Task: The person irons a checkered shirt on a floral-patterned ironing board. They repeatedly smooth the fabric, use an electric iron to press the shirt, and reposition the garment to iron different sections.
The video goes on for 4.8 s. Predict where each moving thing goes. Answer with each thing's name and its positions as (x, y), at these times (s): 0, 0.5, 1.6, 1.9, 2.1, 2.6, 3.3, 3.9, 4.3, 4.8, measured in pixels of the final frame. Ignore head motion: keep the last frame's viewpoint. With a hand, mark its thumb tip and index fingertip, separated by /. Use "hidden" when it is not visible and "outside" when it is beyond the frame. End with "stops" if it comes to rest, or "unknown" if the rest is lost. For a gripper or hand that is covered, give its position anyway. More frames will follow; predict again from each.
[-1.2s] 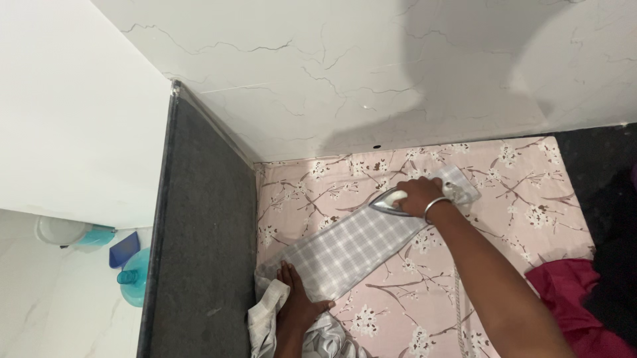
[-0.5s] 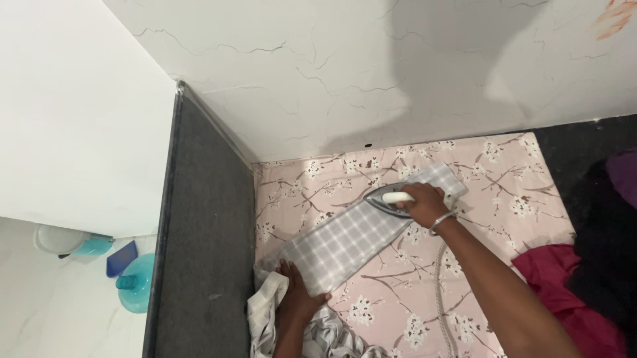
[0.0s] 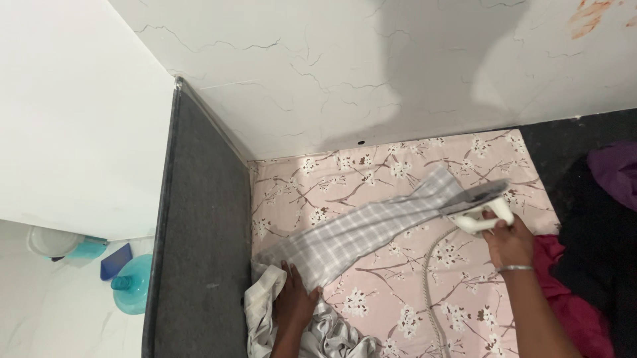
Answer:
white electric iron: (479, 207) (531, 214) (540, 243) (541, 244) (545, 247) stops
grey and white checkered shirt: (323, 266) (320, 268) (323, 278) (329, 283) (338, 295) (354, 320) (360, 307) (352, 305) (358, 289) (378, 300)
left hand: (320, 289)/(289, 265) (312, 294)/(290, 272) (320, 308)/(305, 298) (322, 296)/(310, 289) (334, 283)/(324, 280) (378, 272)/(376, 266) (322, 265)/(317, 260) (345, 287)/(339, 288) (292, 248)/(295, 247) (297, 261)/(297, 273)
right hand: (496, 220)/(495, 211) (549, 237)/(539, 226) (526, 255)/(532, 247) (521, 260)/(528, 247) (525, 267)/(534, 253) (416, 331)/(421, 291) (477, 319)/(477, 312) (407, 301)/(419, 289) (449, 271)/(448, 265) (551, 269)/(535, 256)

